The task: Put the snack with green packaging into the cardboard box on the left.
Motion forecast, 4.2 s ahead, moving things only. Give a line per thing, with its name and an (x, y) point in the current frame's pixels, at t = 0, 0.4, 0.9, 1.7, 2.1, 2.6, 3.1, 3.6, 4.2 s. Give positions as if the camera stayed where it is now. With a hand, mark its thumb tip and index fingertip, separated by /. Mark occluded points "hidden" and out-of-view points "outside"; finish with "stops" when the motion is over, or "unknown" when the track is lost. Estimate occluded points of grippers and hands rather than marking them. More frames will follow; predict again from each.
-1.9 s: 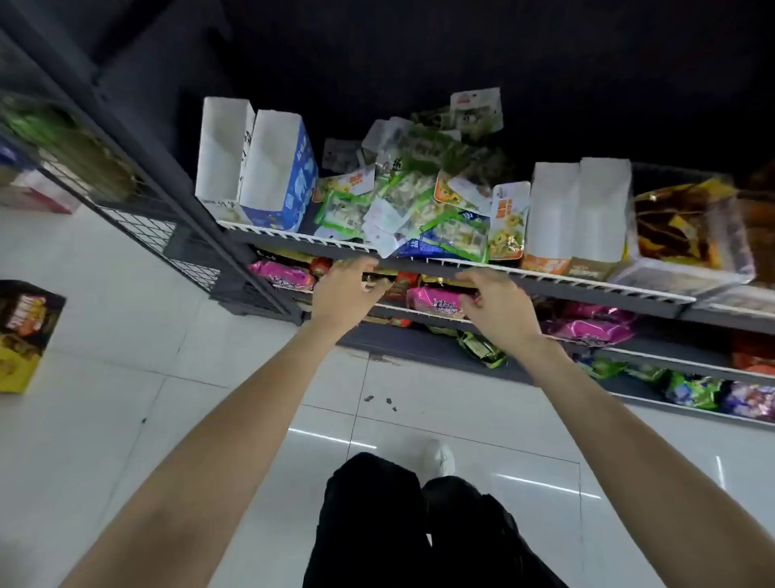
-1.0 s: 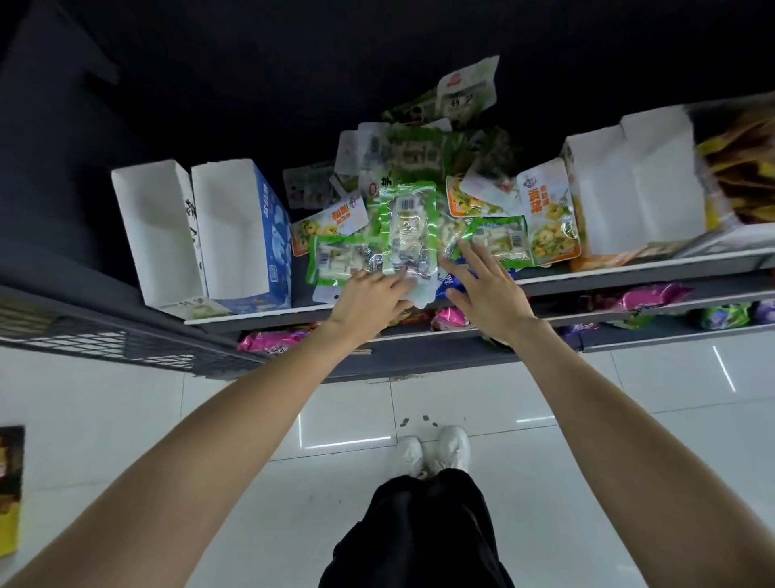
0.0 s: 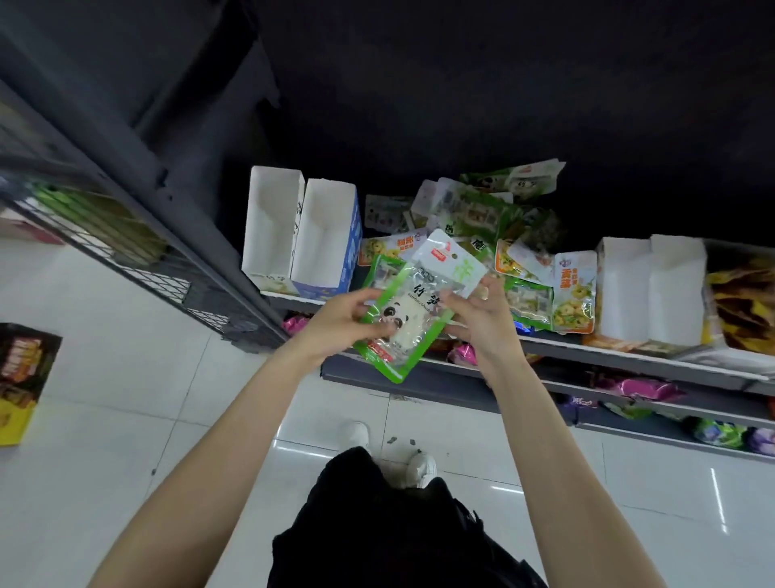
green panda snack packet: (418, 306) (336, 287) (261, 220) (261, 270) (261, 270) (261, 270) (261, 270) (261, 270) hidden
green panda snack packet: hidden hidden (437, 281) (437, 281) (466, 287) (465, 278) (367, 274) (256, 240) (260, 269)
left hand: (395, 331)/(394, 299) (290, 288)/(289, 261) (237, 287)/(245, 268) (261, 276)/(265, 261) (458, 303)/(437, 283) (437, 232)/(452, 242) (329, 283)/(329, 260) (241, 292)/(246, 286) (247, 287)/(242, 287)
right hand: (442, 290)/(465, 273) (368, 267)/(357, 256) (285, 212)/(261, 202) (354, 294)/(347, 274) (477, 336)/(485, 299) (503, 264)/(498, 255) (401, 263)/(397, 254) (289, 239)/(259, 222) (288, 275)/(286, 264)

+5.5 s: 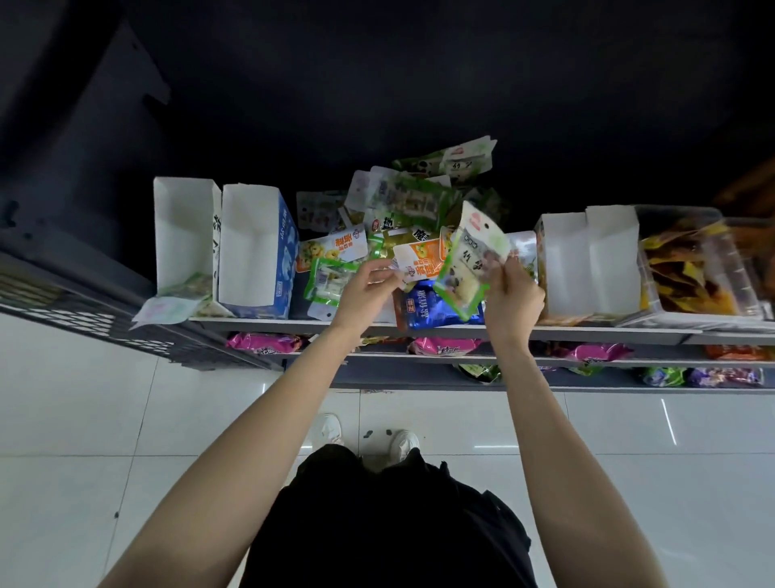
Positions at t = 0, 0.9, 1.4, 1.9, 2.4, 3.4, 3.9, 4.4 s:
green panda snack packet: (471, 259) (177, 235) (173, 292) (169, 292) (169, 292) (169, 292) hidden hidden
green panda snack packet: (332, 280) (332, 280) (332, 280) (332, 280) (336, 279) (255, 276) (167, 281) (180, 286)
left hand: (402, 272)/(396, 262) (174, 333)/(163, 299) (158, 329)/(164, 321) (240, 335)/(241, 317) (269, 322)/(265, 301) (234, 271)/(230, 258) (178, 329)/(178, 297) (176, 315)/(180, 301)
right hand: (496, 261)/(488, 275) (209, 218)/(191, 204) (180, 284)/(182, 281) (359, 304)/(351, 291) (365, 292)/(359, 282) (273, 243)/(263, 235) (191, 258)/(159, 245) (222, 288)/(210, 276)

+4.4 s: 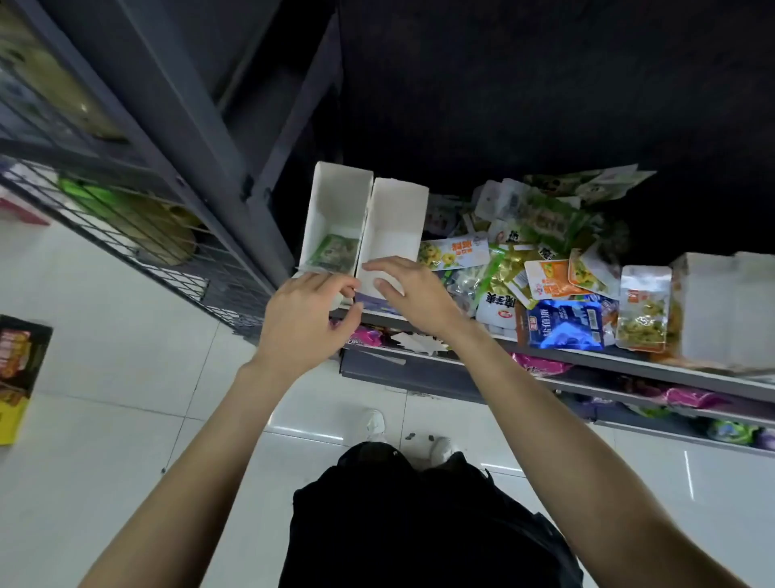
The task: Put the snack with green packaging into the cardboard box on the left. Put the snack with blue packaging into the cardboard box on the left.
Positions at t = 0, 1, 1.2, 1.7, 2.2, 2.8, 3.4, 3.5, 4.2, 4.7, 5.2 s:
green panda snack packet: (467, 286) (467, 286) (467, 286) (467, 286) (467, 286) (467, 286) (467, 286) (467, 286) (500, 273) (505, 267) (390, 203)
blue snack packet: (563, 324) (578, 319) (596, 313) (614, 317) (508, 291) (378, 276) (373, 294) stops
golden yellow snack packet: (500, 295) (500, 295) (500, 295) (523, 298) stops
left hand: (354, 301)/(354, 287) (548, 322)/(547, 329) (570, 321)/(570, 327) (542, 316)/(513, 297) (490, 317)/(478, 295) (343, 308)/(341, 290) (485, 313)/(478, 299) (489, 315)/(472, 299) (492, 279)/(496, 273) (476, 237)/(448, 206) (307, 275)/(310, 260)
right hand: (379, 279)/(365, 265) (564, 358)/(564, 326) (633, 328)/(615, 308) (653, 301)/(647, 301) (553, 283)/(551, 260) (414, 280)/(386, 260) (510, 323)/(500, 298) (521, 333)/(512, 305) (524, 308)/(530, 273) (519, 267)/(512, 253) (414, 204)/(411, 210)

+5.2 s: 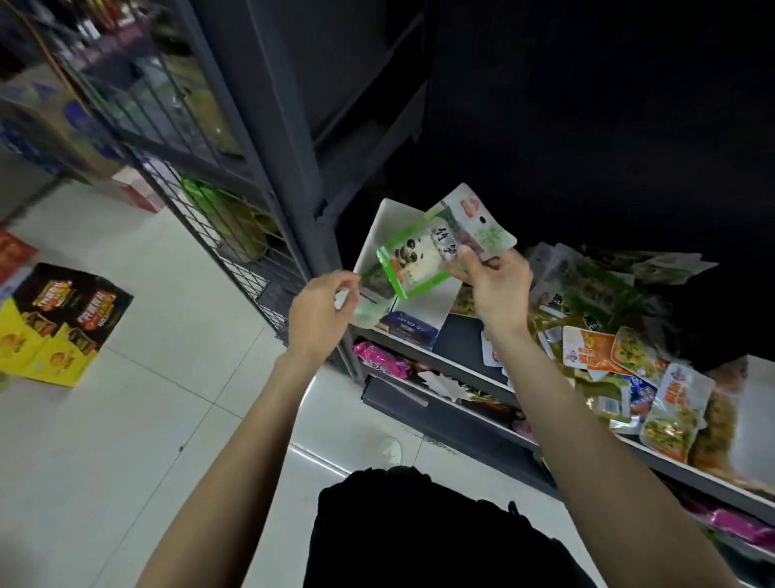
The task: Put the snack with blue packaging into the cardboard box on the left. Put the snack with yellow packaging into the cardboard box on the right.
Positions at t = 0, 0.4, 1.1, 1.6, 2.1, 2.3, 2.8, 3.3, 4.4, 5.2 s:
green panda snack packet: (441, 244) (374, 280) (381, 275) (383, 298) stops
golden yellow snack packet: (550, 365) (550, 365) (550, 365) (550, 365) (554, 371) (548, 370) (587, 380) (637, 450) outside outside
left hand: (354, 292)/(359, 279) (354, 296)/(360, 284) (341, 315)/(346, 312) (523, 359)/(529, 350) (560, 385)/(529, 362) (542, 384)/(538, 391) (561, 355)/(564, 352) (606, 430)/(606, 414) (724, 455)/(722, 425) (731, 457)/(722, 434)
right hand: (462, 249)/(458, 254) (390, 279)/(386, 274) (395, 298)/(387, 292) (592, 416)/(581, 398) (586, 425)/(584, 394) (583, 419)/(585, 389) (615, 376)/(608, 363) (684, 466)/(686, 453) outside outside

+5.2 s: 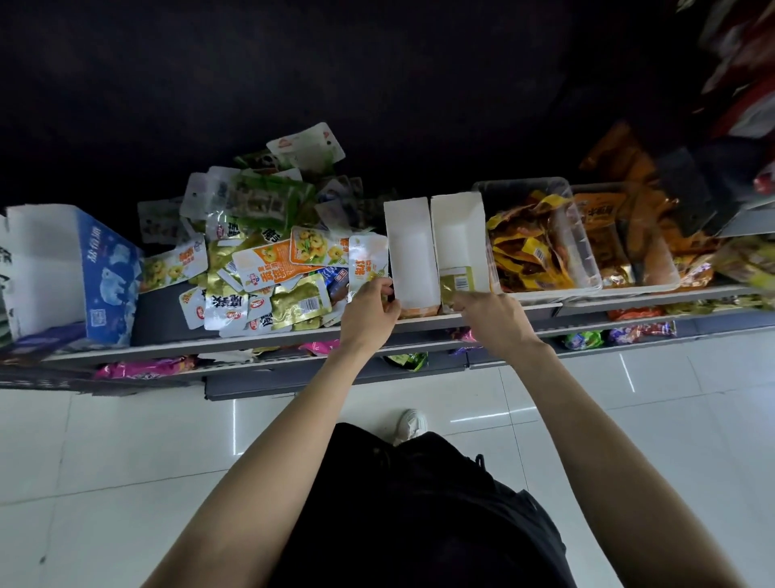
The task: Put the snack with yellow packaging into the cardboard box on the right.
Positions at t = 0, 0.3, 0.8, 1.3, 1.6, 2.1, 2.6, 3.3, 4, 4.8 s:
golden yellow snack packet: (297, 302) (297, 302) (302, 301) (283, 277) (285, 256) (488, 267) (459, 288) (466, 289) stops
yellow-orange and white snack packet: (367, 262) (367, 262) (367, 262) (367, 262) (367, 262) (367, 262) (367, 270) (364, 273) (423, 271) (416, 296)
left hand: (399, 299)/(393, 282) (368, 291)/(366, 272) (290, 314)/(278, 290) (274, 268)/(276, 264) (260, 250)/(265, 247) (384, 282)/(373, 269) (371, 287)/(352, 269) (368, 290)/(348, 278) (379, 269)/(380, 258) (394, 284)/(390, 265)
right hand: (479, 307)/(452, 286) (466, 310)/(441, 290) (331, 324)/(338, 294) (328, 296)/(334, 269) (307, 285)/(325, 264) (513, 278)/(516, 290) (444, 315)/(466, 299) (419, 316)/(410, 300) (447, 266)/(449, 254) (449, 312)/(418, 302)

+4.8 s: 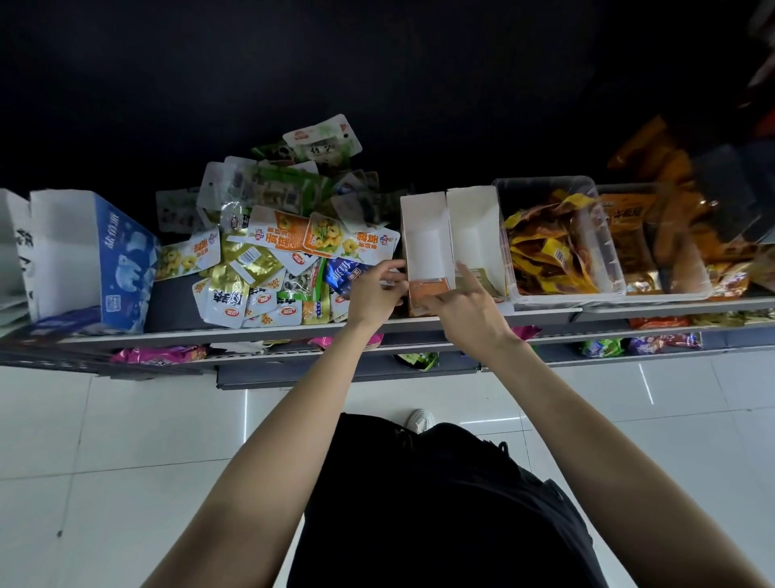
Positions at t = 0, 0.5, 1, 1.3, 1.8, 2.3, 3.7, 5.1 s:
yellow-orange and white snack packet: (349, 240) (349, 240) (358, 244) (358, 243) (454, 251) (424, 285) (417, 299) hidden
yellow-orange and white snack packet: (280, 229) (280, 229) (280, 229) (280, 229) (280, 229) (280, 229) (306, 228) (426, 283)
left hand: (406, 281)/(403, 262) (291, 282)/(286, 265) (327, 268)/(337, 228) (339, 277)/(333, 231) (407, 264)/(379, 215) (406, 280)/(399, 249) (289, 246)/(277, 228) (401, 293)/(409, 277)
right hand: (462, 313)/(431, 301) (359, 269)/(348, 262) (361, 284)/(341, 261) (350, 279)/(350, 251) (473, 258)/(476, 266) (445, 293)/(434, 284) (332, 240)/(324, 232) (444, 289)/(425, 278)

